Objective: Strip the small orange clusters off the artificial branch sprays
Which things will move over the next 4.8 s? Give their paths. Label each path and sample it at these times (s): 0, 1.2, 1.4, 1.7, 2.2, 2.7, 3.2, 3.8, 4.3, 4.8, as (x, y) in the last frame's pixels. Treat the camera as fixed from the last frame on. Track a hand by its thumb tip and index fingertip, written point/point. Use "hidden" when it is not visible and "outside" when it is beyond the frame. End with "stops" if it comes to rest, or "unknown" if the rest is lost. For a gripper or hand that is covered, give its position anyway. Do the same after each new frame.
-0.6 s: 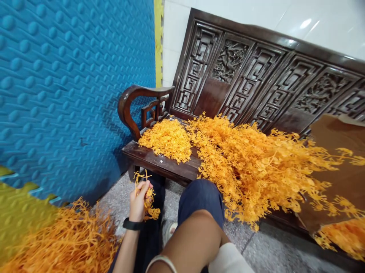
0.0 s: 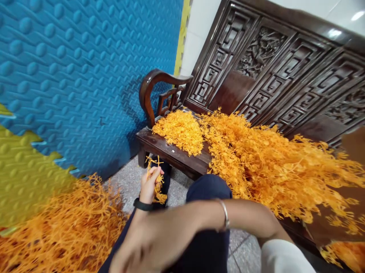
orange artificial branch spray: (157, 179) (158, 175) (156, 174) (162, 178) (167, 179) (162, 180) (157, 176) (157, 176) (150, 174) (150, 176)
left hand: (161, 168)/(163, 174) (155, 166)/(158, 171) (164, 171)/(162, 177) (168, 170)/(164, 178) (176, 177)/(172, 183) (179, 182)/(174, 180) (143, 163)/(159, 170) (165, 169)/(162, 168) (151, 167)/(151, 170) (153, 167)/(151, 170)

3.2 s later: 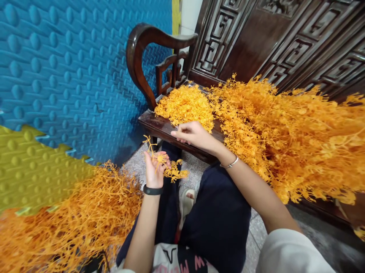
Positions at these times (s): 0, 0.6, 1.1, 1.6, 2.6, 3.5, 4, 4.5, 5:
orange artificial branch spray: (164, 161) (163, 160) (156, 159) (155, 161) (154, 164) (174, 158) (152, 156) (152, 153) (156, 153)
left hand: (146, 149)/(165, 154) (170, 153)/(167, 152) (155, 152)/(157, 155) (157, 152)/(157, 155) (155, 153)/(155, 157) (168, 154)/(175, 147) (145, 151)/(147, 144) (167, 160)/(154, 144) (169, 158)/(158, 145)
right hand: (171, 137)/(179, 142) (169, 155)/(169, 154) (171, 158)/(170, 159) (157, 157)/(164, 163) (162, 166)/(164, 170) (200, 93)/(200, 85) (172, 161)/(171, 156) (157, 150)/(160, 144) (173, 156)/(172, 153)

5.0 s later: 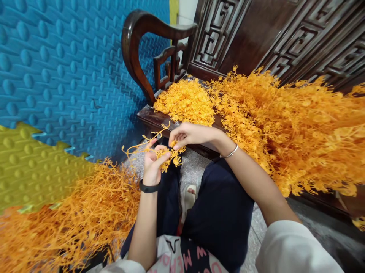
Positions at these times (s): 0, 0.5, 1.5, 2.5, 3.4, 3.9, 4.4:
orange artificial branch spray: (157, 149) (164, 145) (146, 149) (153, 147) (146, 150) stops
left hand: (170, 153)/(158, 140) (170, 150)/(168, 153) (159, 148)/(160, 153) (166, 148)/(167, 150) (162, 150)/(162, 156) (160, 148)/(161, 153) (162, 148)/(163, 152)
right hand: (174, 151)/(172, 148) (170, 129)/(173, 130) (199, 82)/(198, 84) (173, 136)/(168, 131) (200, 91)/(203, 87) (206, 87)/(206, 87) (188, 93)/(191, 76)

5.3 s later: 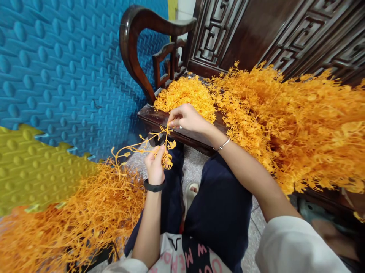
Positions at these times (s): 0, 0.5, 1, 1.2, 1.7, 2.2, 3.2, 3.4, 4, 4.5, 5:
orange artificial branch spray: (153, 143) (147, 146) (146, 146) (144, 147) (146, 144) (152, 146) (150, 144) (147, 149) (151, 147) (146, 146) (154, 146)
left hand: (163, 146)/(165, 153) (158, 147)/(158, 156) (158, 146)/(159, 152) (158, 147)/(160, 151) (160, 147)/(161, 153) (167, 147)/(166, 155) (168, 146)/(168, 155) (164, 150)/(162, 159) (167, 148)/(167, 154) (159, 146)/(164, 148) (165, 146)/(165, 156)
right hand: (169, 125)/(169, 126) (177, 107)/(177, 107) (207, 88)/(207, 79) (192, 88)/(193, 80) (167, 139)/(171, 138) (189, 103)/(193, 112) (169, 121)/(173, 125) (222, 76)/(219, 80) (205, 93)/(205, 81) (168, 157)/(175, 157) (175, 150)/(182, 146)

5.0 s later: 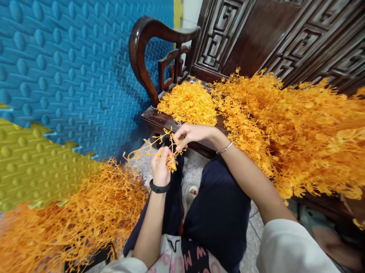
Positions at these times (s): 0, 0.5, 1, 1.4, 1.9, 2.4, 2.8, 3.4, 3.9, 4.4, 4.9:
orange artificial branch spray: (157, 147) (146, 150) (155, 150) (156, 149) (156, 145) (156, 146) (158, 149) (162, 148) (161, 147) (162, 146) (154, 149)
left hand: (168, 147)/(168, 157) (154, 149)/(155, 160) (169, 147)/(170, 151) (171, 152)/(172, 147) (172, 153)/(168, 147) (178, 152)/(177, 148) (184, 158)/(183, 156) (185, 158)/(186, 161) (178, 153)/(180, 160) (184, 158)/(176, 151) (174, 154)/(165, 141)
right hand: (177, 151)/(184, 148) (200, 114)/(205, 114) (203, 96)/(206, 86) (175, 137)/(173, 137) (175, 150)/(170, 147) (176, 143)/(172, 140) (176, 152)/(176, 148) (186, 145)/(184, 147) (213, 85)/(211, 87) (195, 102)/(193, 94) (171, 150)/(168, 147)

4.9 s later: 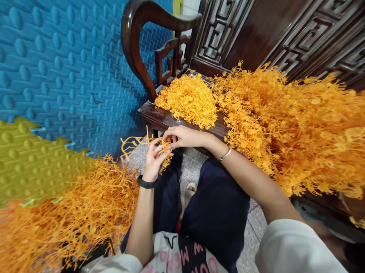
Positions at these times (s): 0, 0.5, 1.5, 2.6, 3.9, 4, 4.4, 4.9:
orange artificial branch spray: (151, 146) (148, 149) (154, 145) (137, 147) (158, 143) (156, 142) (151, 144) (162, 151)
left hand: (171, 151)/(163, 138) (171, 150)/(161, 139) (167, 145)/(162, 154) (153, 146)/(152, 157) (169, 144)/(170, 155) (169, 143)/(171, 155) (161, 146)/(166, 159) (165, 144)/(176, 145)
right hand: (169, 147)/(165, 144) (168, 140)/(166, 140) (181, 129)/(185, 131) (197, 83)/(194, 88) (178, 119)/(180, 123) (178, 116)/(179, 119) (177, 105)/(174, 106) (209, 79)/(208, 81)

